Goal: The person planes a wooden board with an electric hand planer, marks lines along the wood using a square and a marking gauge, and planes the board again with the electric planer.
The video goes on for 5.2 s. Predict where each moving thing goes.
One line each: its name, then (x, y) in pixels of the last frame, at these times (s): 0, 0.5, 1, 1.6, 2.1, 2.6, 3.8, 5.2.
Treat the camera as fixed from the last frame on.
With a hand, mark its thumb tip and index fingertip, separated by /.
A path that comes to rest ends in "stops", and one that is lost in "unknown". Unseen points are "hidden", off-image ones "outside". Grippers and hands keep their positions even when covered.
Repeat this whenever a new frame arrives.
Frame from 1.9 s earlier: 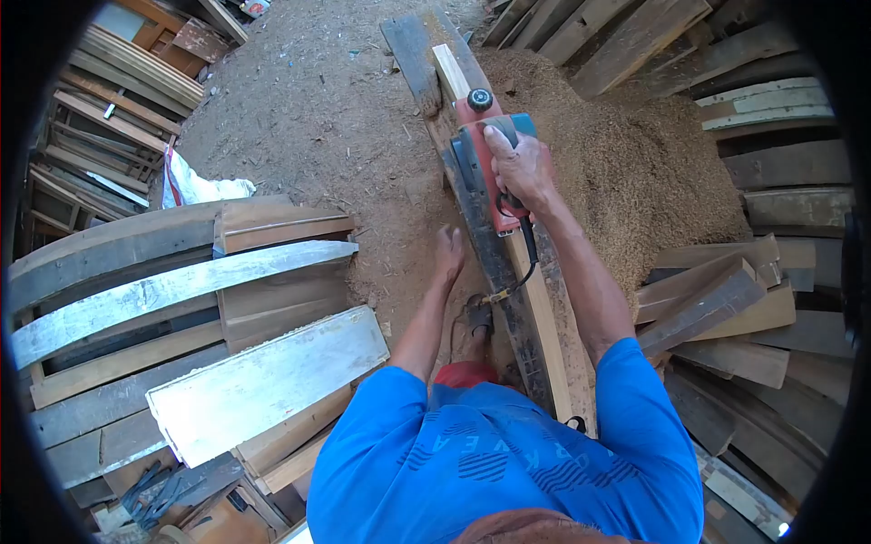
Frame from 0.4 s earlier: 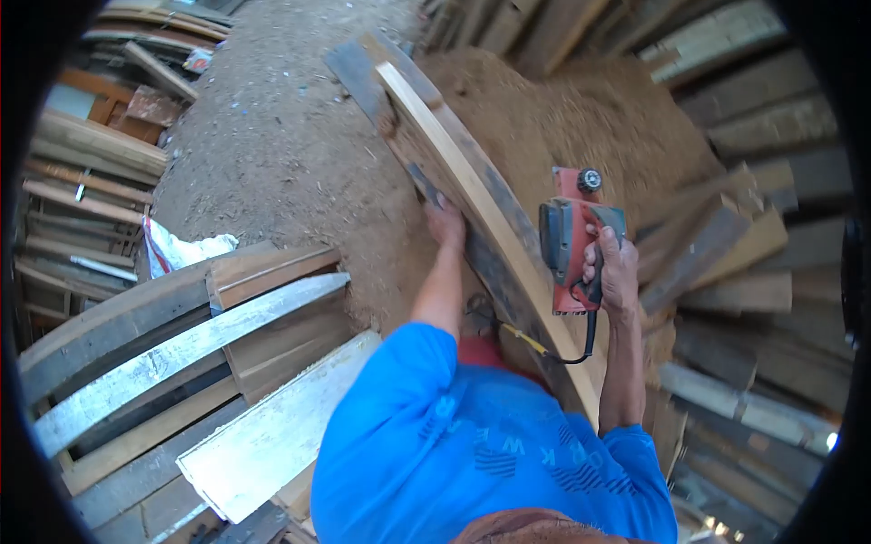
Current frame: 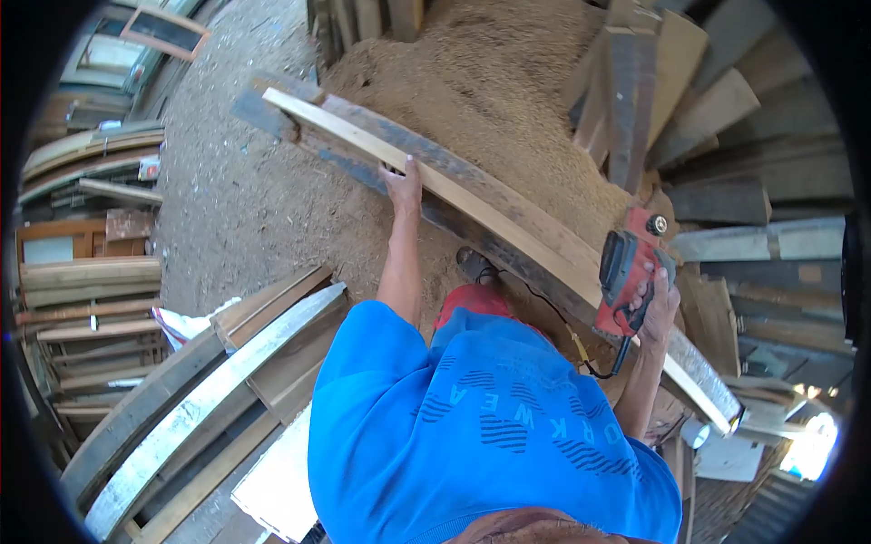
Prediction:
red electric hand planer: (629, 276) (670, 418) (670, 456) (666, 477) (707, 473) (737, 431) (732, 416) (730, 419)
long pale wooden board: (476, 207) (628, 339) (705, 402) (727, 432) (732, 437) (731, 425) (741, 497) hidden
left hand: (404, 157)/(382, 160) (596, 311)/(573, 300) (664, 375)/(686, 372) (697, 412)/(713, 407) (704, 413)/(713, 398) (698, 408)/(705, 392) (725, 479)/(725, 462) outside/(753, 529)
right hand: (662, 268)/(647, 267) (694, 429)/(686, 426) (691, 467)/(682, 464) (685, 485)/(679, 484) (720, 476)/(715, 475) (746, 438)/(741, 435) (737, 428)/(735, 428) (739, 412)/(738, 410)

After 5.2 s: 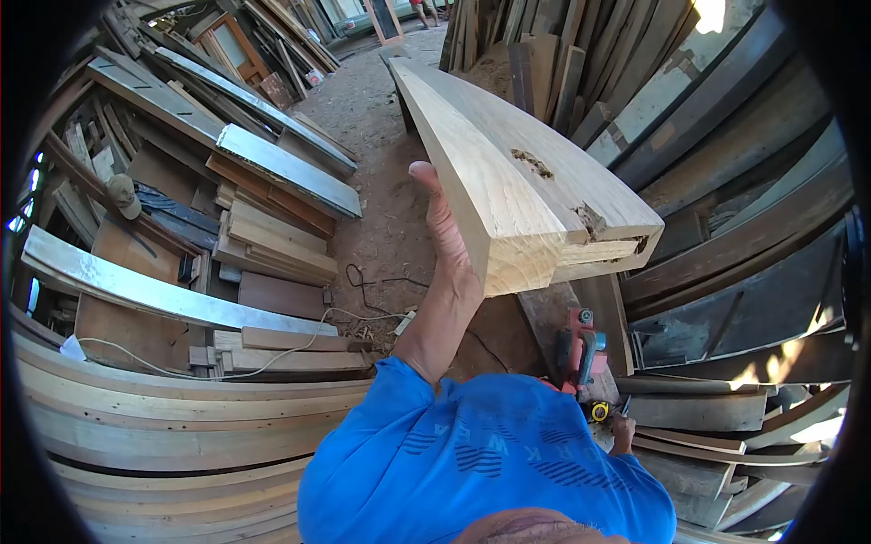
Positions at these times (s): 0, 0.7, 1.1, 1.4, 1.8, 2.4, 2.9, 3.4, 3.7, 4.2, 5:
long pale wooden board: (497, 156) (528, 229) (492, 237) (436, 250) (396, 273) (394, 311) (389, 327) (385, 301) (388, 298) (391, 296) (380, 269)
metal try square with black handle: (625, 407) (627, 408) (630, 405) (654, 366) (521, 199) (368, 246) (362, 253) (363, 220) (364, 202) (365, 202) (441, 195)
left hand: (417, 174)/(468, 137) (477, 240)/(545, 228) (467, 263)/(512, 257) (427, 312)/(448, 307) (400, 383)/(417, 375) (397, 416)/(400, 386) (389, 418)/(402, 393) (380, 418)/(395, 398) (378, 422)/(399, 408) (382, 418)/(401, 404) (352, 394)/(369, 384)
right hand: (618, 413)/(618, 419) (624, 418)/(627, 425) (617, 410)/(627, 412) (647, 368)/(652, 370) (547, 241)/(547, 239) (409, 260)/(402, 251) (402, 260)/(397, 253) (397, 233)/(396, 226) (395, 209)/(394, 202) (398, 208)/(395, 201) (451, 228)/(451, 231)

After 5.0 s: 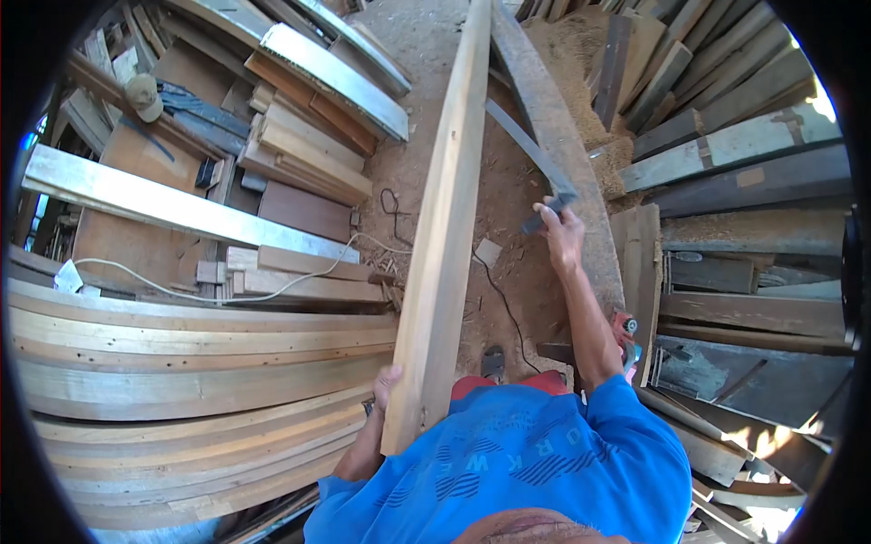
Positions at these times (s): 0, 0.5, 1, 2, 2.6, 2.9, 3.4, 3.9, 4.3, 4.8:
red electric hand planer: (625, 343) (625, 343) (625, 343) (625, 343) (625, 343) (625, 343) (625, 343) (616, 351) (620, 351) (636, 376)
long pale wooden board: (446, 224) (502, 230) (612, 169) (638, 169) (571, 221) (553, 196) (560, 213) (557, 212) (553, 206) (549, 216)
metal try square with black handle: (542, 163) (664, 268) (657, 376) (631, 386) (639, 384) stops
left hand: (390, 364)/(406, 351) (420, 296)/(545, 277) (513, 183)/(633, 158) (607, 184)/(712, 187) (587, 317)/(608, 323) (567, 326)/(548, 316) (590, 324)/(578, 322) (588, 322)/(580, 320) (586, 316)/(571, 303) (583, 317)/(575, 302)
right hand: (545, 205)/(543, 207) (663, 285)/(656, 281) (650, 393)/(652, 394) (612, 411)/(612, 407) (621, 388)/(625, 370) (559, 385)/(574, 376) (573, 376)/(581, 368) (613, 359)/(620, 360) (621, 361)/(620, 363) (647, 390)/(644, 388)

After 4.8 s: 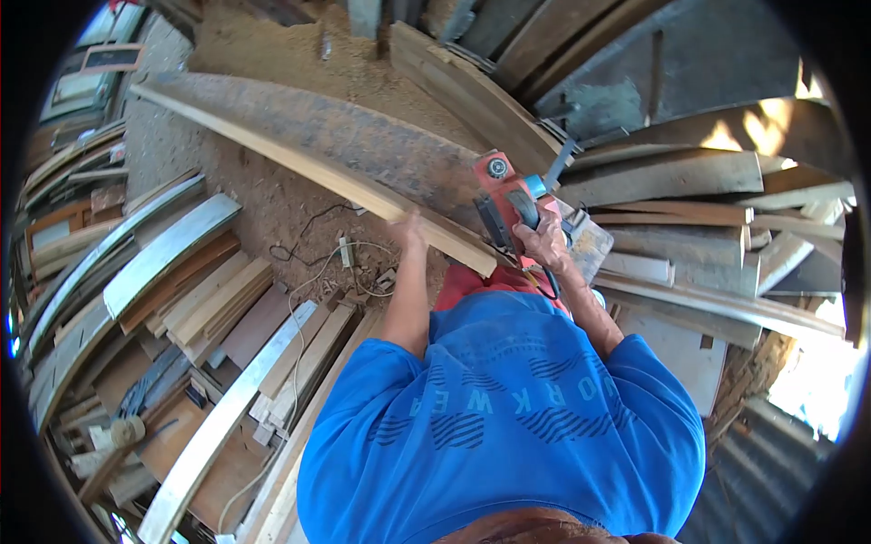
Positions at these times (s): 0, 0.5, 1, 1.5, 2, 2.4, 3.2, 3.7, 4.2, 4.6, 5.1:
red electric hand planer: (512, 207) (597, 257) (594, 257) (597, 253) (594, 245) (594, 245) (594, 245) (594, 245) hidden hidden hidden
long pale wooden board: (316, 173) (321, 168) (325, 170) (319, 154) (259, 126) (283, 125) (249, 74) stops
metal try square with black handle: (558, 166) (558, 166) (558, 166) (558, 166) (558, 166) (558, 166) (547, 176) (545, 168) (350, 91) (265, 92) (265, 76)
left hand: (418, 208)/(400, 204) (414, 206)/(395, 208) (416, 203)/(404, 205) (430, 187)/(423, 188) (319, 203)/(325, 200) (324, 313)/(327, 313) (317, 257)/(319, 261) (331, 242)/(329, 240) (304, 242)/(307, 248) (268, 222)/(272, 224) (227, 219)/(233, 221)
right hand: (521, 226)/(522, 221) (602, 270)/(604, 268) (600, 275)/(603, 273) (542, 242)/(559, 221) (409, 210)/(418, 185) (384, 193)/(395, 172) (506, 201)/(528, 200) (519, 191)/(528, 190) (314, 107)/(332, 100) (243, 122)/(257, 107) (234, 93)/(247, 86)

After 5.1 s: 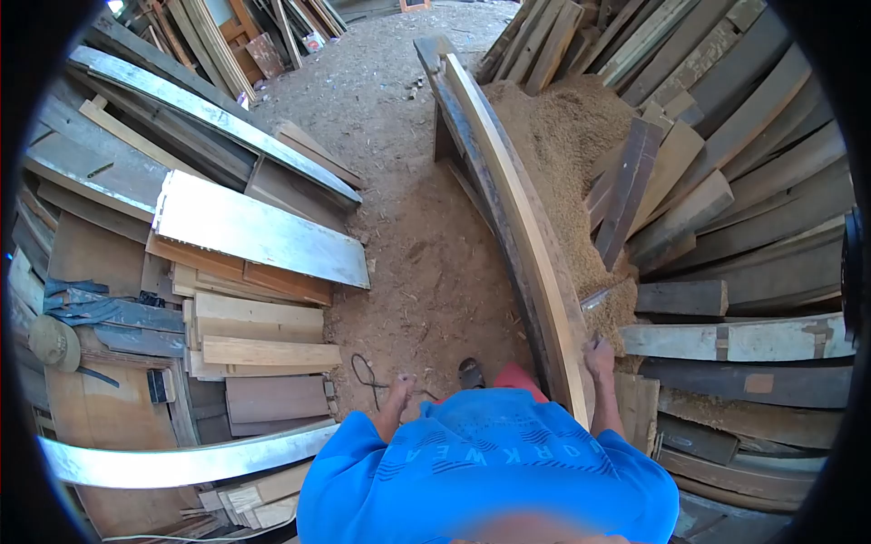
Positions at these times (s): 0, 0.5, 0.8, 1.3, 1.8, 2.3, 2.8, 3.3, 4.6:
long pale wooden board: (524, 218) (524, 218) (524, 218) (474, 93) (474, 94) (471, 90) (470, 92) (472, 92) (520, 325)
metal try square with black handle: (596, 337) (528, 122) (479, 95) (443, 83) (443, 81) (440, 67) (440, 67) (563, 110) hidden
left hand: (416, 375)/(416, 378) (443, 252)/(434, 247) (478, 133)/(458, 130) (486, 109)/(464, 99) (486, 112)/(465, 101) (486, 113)/(466, 101) (487, 116)/(465, 106) (464, 104)/(466, 102) (470, 200)/(511, 209)
right hand: (587, 341)/(595, 346) (561, 147)/(561, 143) (510, 97)/(509, 96) (470, 80)/(464, 75) (469, 81)/(465, 78) (462, 67)/(459, 62) (460, 67)/(459, 63) (555, 100)/(557, 102) (537, 396)/(529, 396)

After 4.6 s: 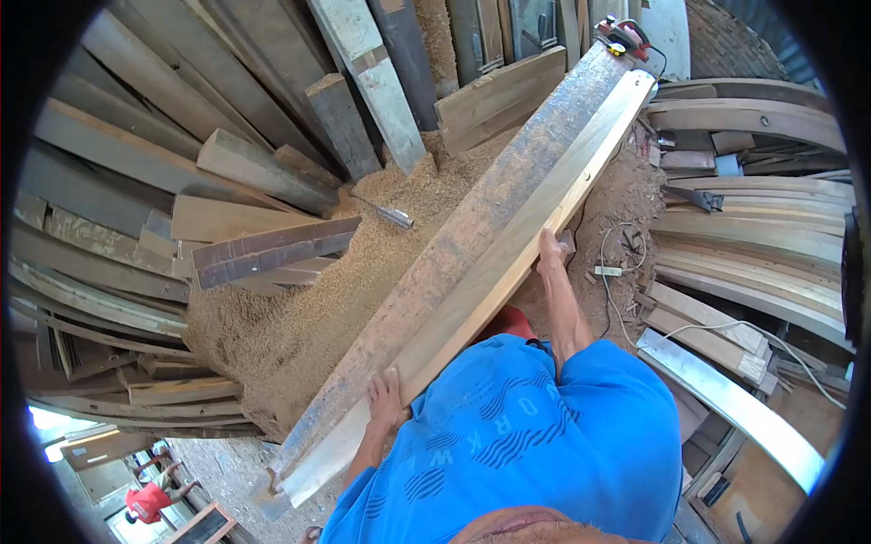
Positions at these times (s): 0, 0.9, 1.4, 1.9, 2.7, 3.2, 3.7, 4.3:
long pale wooden board: (483, 283) (480, 254) (520, 196) (515, 179) stops
metal try square with black handle: hidden (567, 226) (582, 210) (618, 189) (585, 200) (599, 185) (648, 157) hidden
left hand: (409, 411)/(389, 370) (415, 355)/(422, 324) (514, 211)/(491, 174) (558, 139)/(540, 125) stops
right hand: (544, 228)/(544, 233) (564, 216)/(561, 229) (569, 216)/(571, 217) (613, 194)/(612, 198) (577, 200)/(578, 203) (599, 179)/(598, 185) (644, 159)/(645, 161) (618, 213)/(616, 223)

